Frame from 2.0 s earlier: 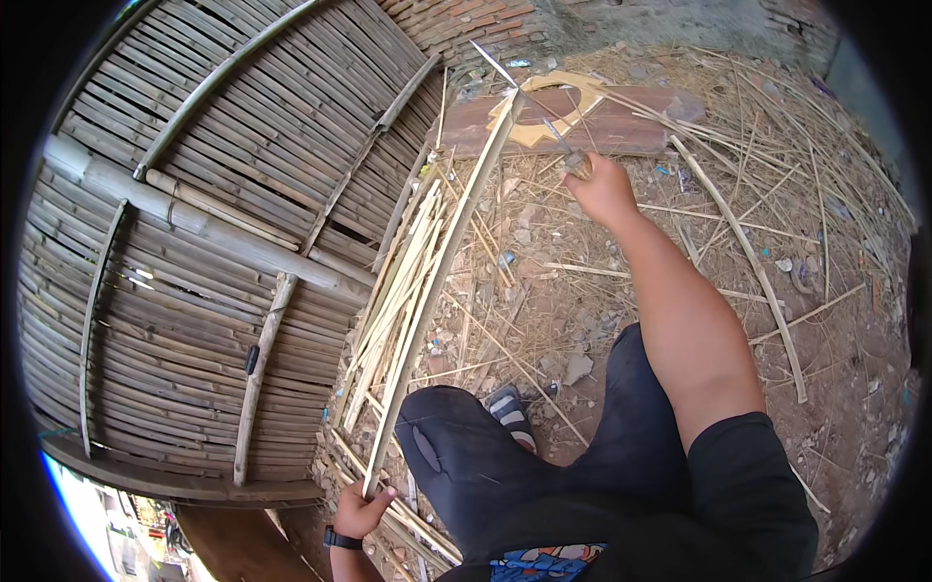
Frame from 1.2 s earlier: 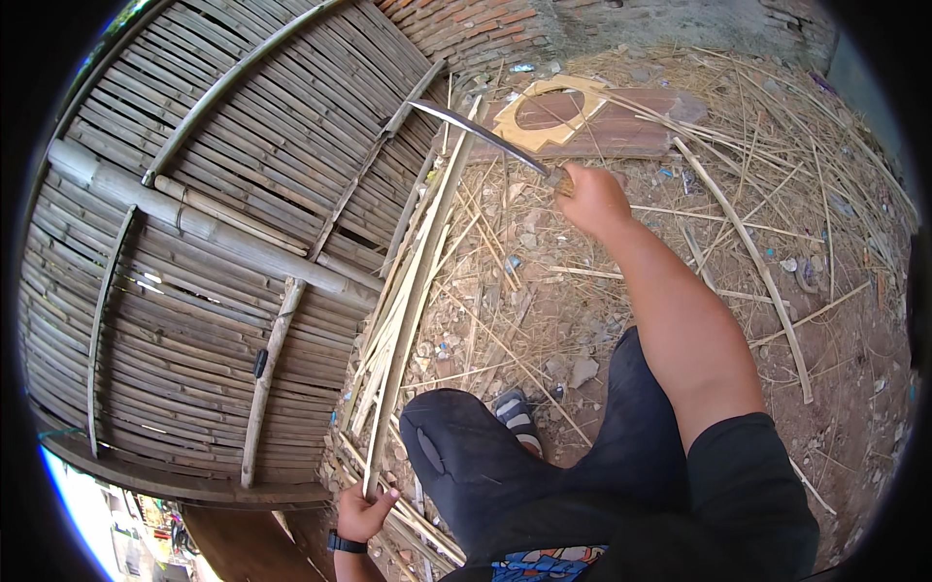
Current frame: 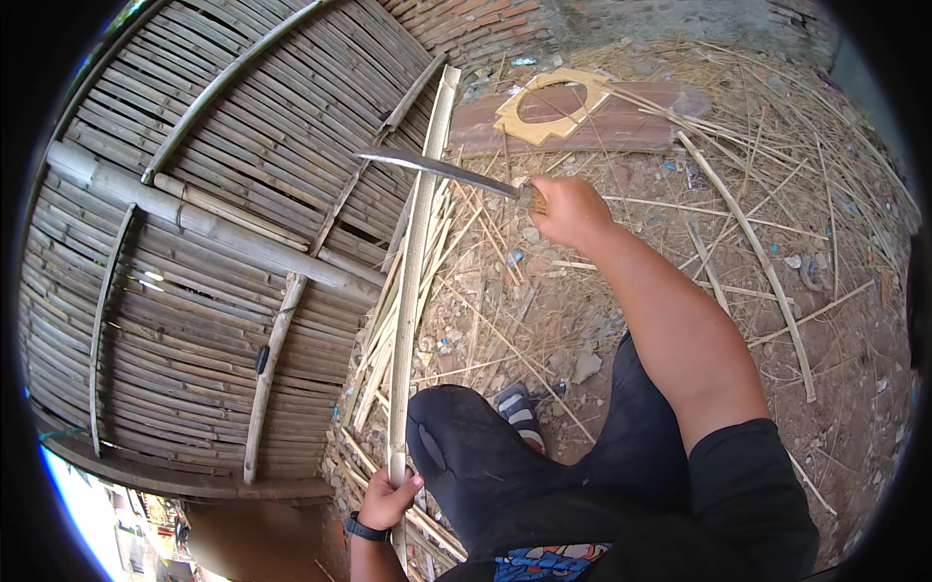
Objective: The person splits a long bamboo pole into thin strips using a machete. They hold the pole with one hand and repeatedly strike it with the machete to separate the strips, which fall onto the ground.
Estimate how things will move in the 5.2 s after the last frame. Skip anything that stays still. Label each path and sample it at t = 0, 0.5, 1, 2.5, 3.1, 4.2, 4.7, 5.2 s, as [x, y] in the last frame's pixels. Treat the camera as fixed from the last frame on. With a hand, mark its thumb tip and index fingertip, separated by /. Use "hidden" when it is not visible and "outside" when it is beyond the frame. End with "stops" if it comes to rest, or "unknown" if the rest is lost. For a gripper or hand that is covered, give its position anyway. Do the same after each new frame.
machete: [459, 175] [451, 180] [448, 193] [417, 297] [412, 339] [433, 232] [460, 176] [467, 163]
long split bamboo slat: [408, 298] [396, 294] [385, 293] [401, 271] [409, 269] [398, 291] stops
left hand: [420, 478]/[409, 487] [410, 467]/[399, 481] [398, 458]/[383, 472] [417, 464]/[398, 476] [429, 467]/[411, 475] [424, 473]/[414, 484] [418, 470]/[403, 482] [407, 455]/[388, 468]
right hand: [540, 210]/[538, 199] [539, 213]/[536, 204] [537, 210]/[536, 198] [499, 255]/[495, 246] [483, 277]/[488, 272] [518, 234]/[518, 224] [542, 211]/[543, 198] [528, 235]/[535, 223]

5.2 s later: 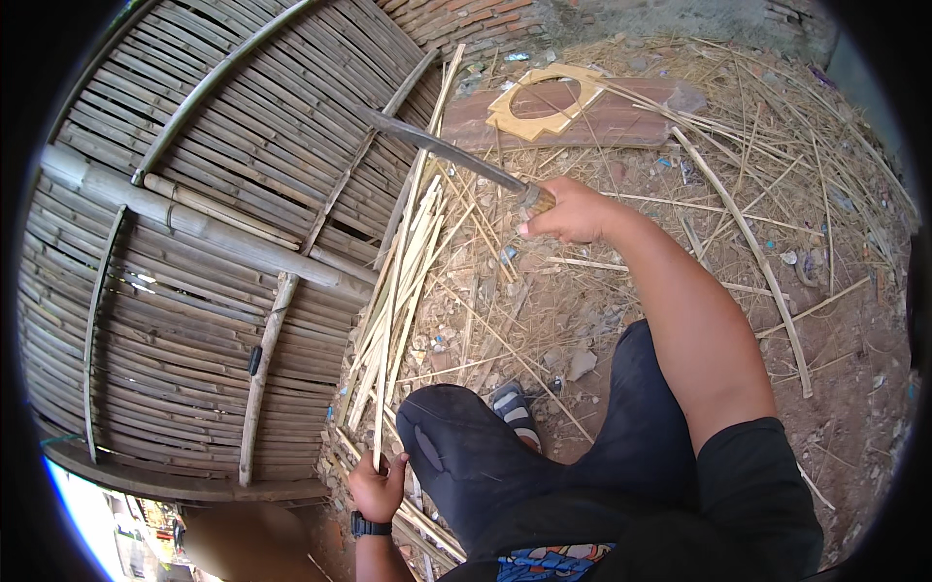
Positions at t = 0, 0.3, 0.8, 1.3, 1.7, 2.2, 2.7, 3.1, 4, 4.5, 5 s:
machete: [462, 159] [468, 159] [419, 248] [424, 251] [458, 172] [444, 185] [415, 324] [433, 233] [421, 306] [409, 336] [435, 249]
long split bamboo slat: [392, 284] [392, 279] [372, 279] [401, 289] [421, 292] [399, 289] [393, 285] [406, 294] [413, 290] [410, 287] [427, 294]
left hand: [405, 456]/[386, 469] [409, 456]/[389, 469] [405, 457]/[387, 471] [421, 473]/[399, 481] [424, 479]/[405, 482] [420, 474]/[399, 480] [415, 472]/[399, 478] [418, 478]/[401, 484] [420, 478]/[403, 484] [433, 472]/[416, 481] [436, 479]/[419, 485]
right hand: [524, 232]/[532, 219] [521, 251]/[531, 239] [498, 302]/[507, 289] [504, 255]/[505, 241] [536, 210]/[532, 199] [527, 208]/[528, 197] [484, 259]/[485, 252] [517, 233]/[517, 220] [493, 256]/[492, 251] [487, 278]/[484, 270] [514, 250]/[518, 236]

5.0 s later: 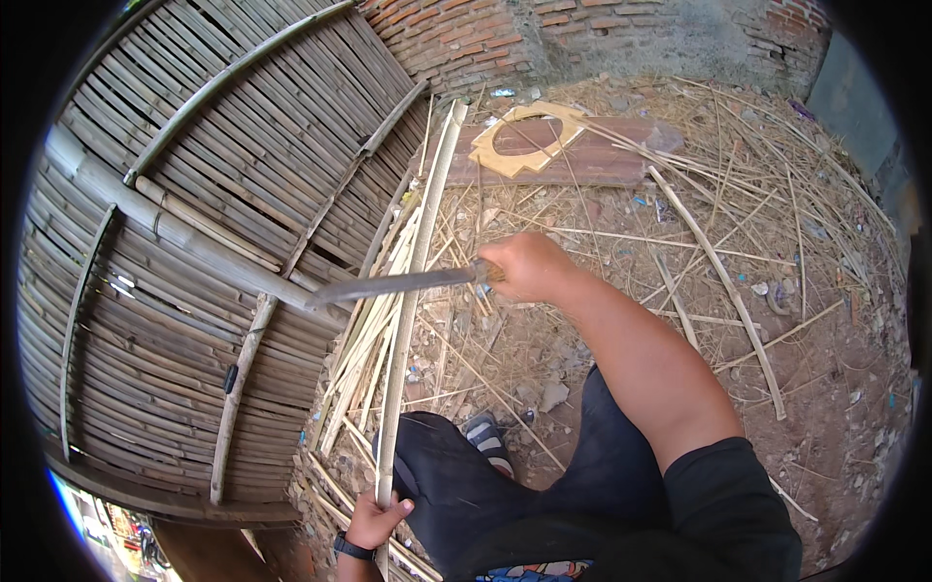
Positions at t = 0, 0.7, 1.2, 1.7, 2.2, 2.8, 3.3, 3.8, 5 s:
machete: [415, 281] [397, 348] [415, 257] [431, 230] [435, 223] [438, 226] [405, 315] [384, 394] [385, 389]
long split bamboo slat: [405, 324] [411, 317] [390, 324] [382, 321] [379, 323] [361, 325] [378, 319] [371, 320] [387, 314]
left hand: [411, 504]/[394, 510] [409, 500]/[396, 506] [400, 506]/[388, 513] [393, 506]/[383, 512] [389, 505]/[378, 514] [384, 501]/[376, 511] [390, 497]/[378, 506] [389, 496]/[380, 508] [396, 487]/[382, 500]
right hand: [491, 285]/[495, 272] [470, 312]/[470, 308] [499, 269]/[498, 259] [506, 256]/[505, 245] [503, 261]/[504, 250] [508, 265]/[503, 252] [485, 292]/[481, 285] [452, 336]/[451, 332] [459, 327]/[456, 321]

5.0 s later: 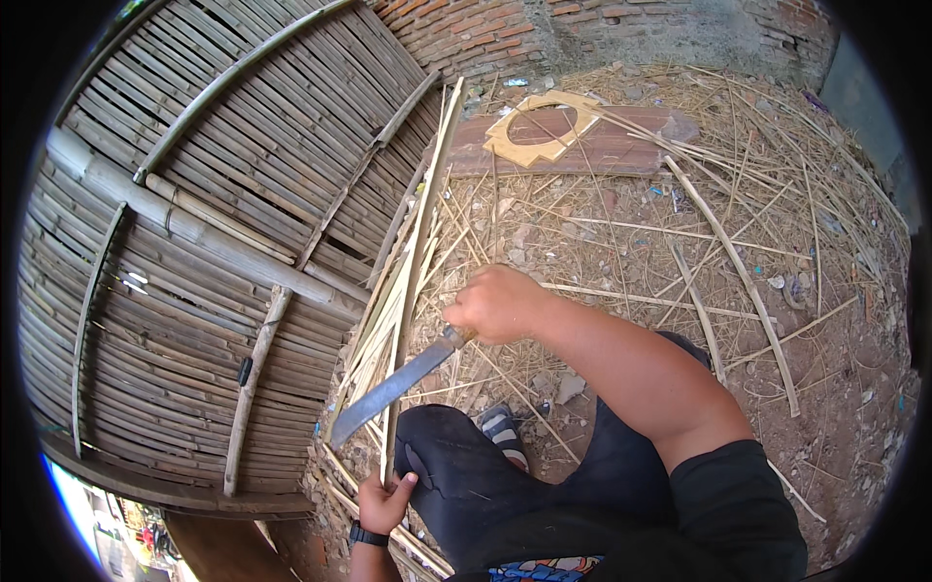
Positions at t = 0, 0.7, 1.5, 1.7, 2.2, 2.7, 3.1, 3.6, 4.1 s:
machete: [402, 378] [405, 366] [423, 279] [465, 184] [423, 267] [416, 297] [457, 185] [429, 282] [417, 296]
long split bamboo slat: [405, 303] [405, 293] [415, 309] [416, 307] [414, 307] [431, 248] [472, 217] [427, 234] [438, 234]
left hand: [411, 477]/[397, 490] [405, 478]/[391, 490] [404, 483]/[390, 492] [405, 491]/[390, 500] [407, 486]/[394, 495] [399, 431]/[389, 437] [451, 322]/[437, 328] [445, 313]/[434, 320] [457, 305]/[450, 302]
right hand: [478, 316]/[475, 310] [482, 305]/[482, 299] [505, 268]/[506, 260] [532, 231]/[537, 222] [506, 265]/[509, 259] [499, 263]/[499, 257] [535, 221]/[539, 206] [499, 275]/[494, 262] [488, 279]/[483, 269]

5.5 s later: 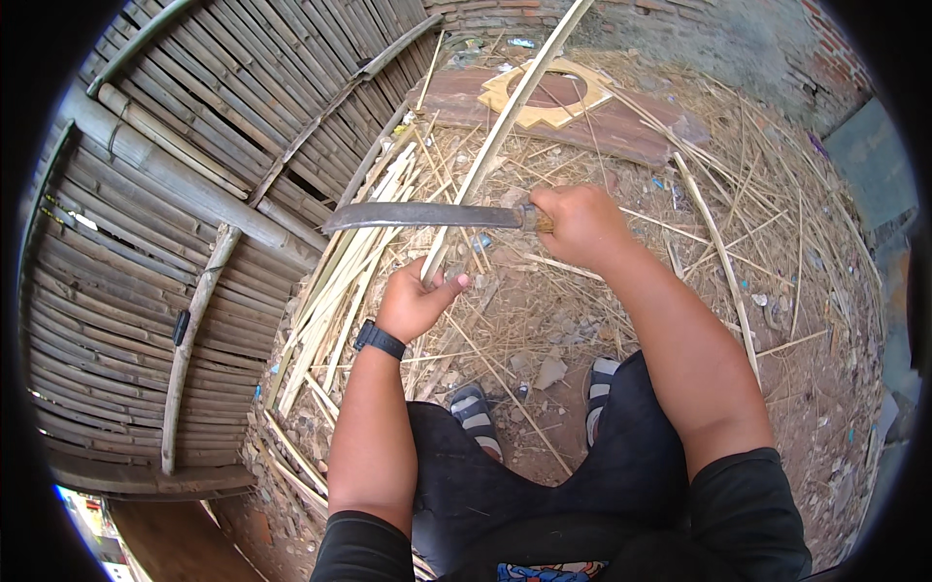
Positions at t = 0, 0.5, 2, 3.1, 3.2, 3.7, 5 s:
machete: [449, 215] [448, 226] [447, 225] [424, 253] [422, 269] [436, 251] [432, 249]
right hand: [544, 228]/[540, 210] [542, 234]/[536, 215] [532, 244]/[533, 229] [518, 255]/[514, 241] [517, 253]/[513, 239] [527, 244]/[522, 225] [524, 252]/[518, 238]

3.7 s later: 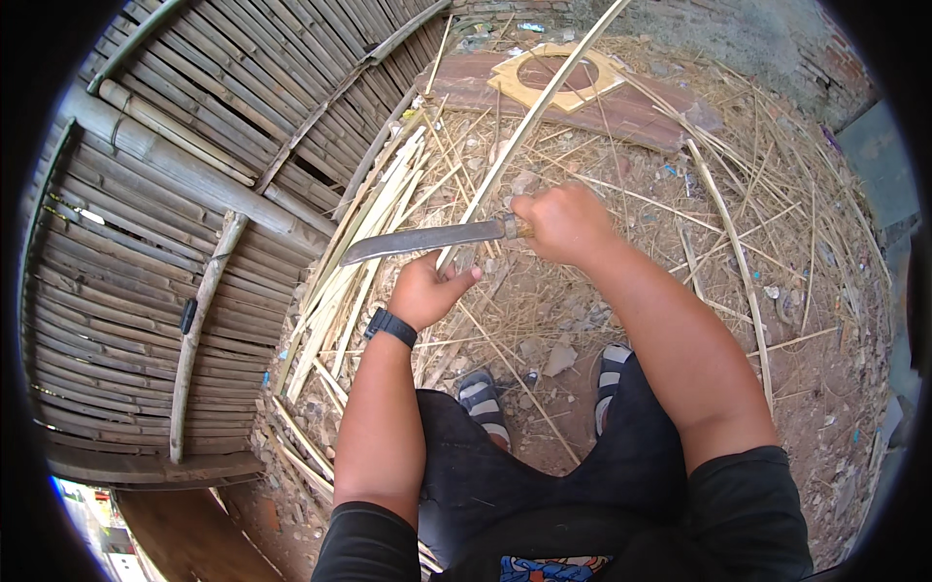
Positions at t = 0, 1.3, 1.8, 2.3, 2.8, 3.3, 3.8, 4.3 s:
machete: [447, 234] [443, 232] [465, 184] [537, 140] [570, 128] [547, 148] [591, 109] [540, 154]
long split bamboo slat: [491, 178] [492, 171] [489, 175] [495, 222] [457, 268] [442, 289] [435, 283] [426, 282]
left hand: [477, 272]/[446, 282] [479, 267]/[455, 272] [476, 273]/[449, 281] [486, 278]/[450, 274] [467, 275]/[444, 273] [454, 269]/[451, 268] [442, 265]/[440, 263] [436, 264]/[430, 263]
right hand: [540, 228]/[536, 208] [537, 236]/[531, 221] [556, 207]/[553, 191] [600, 183]/[613, 161] [614, 188]/[625, 171] [601, 199]/[612, 182] [621, 187]/[635, 178] [594, 207]/[609, 188]

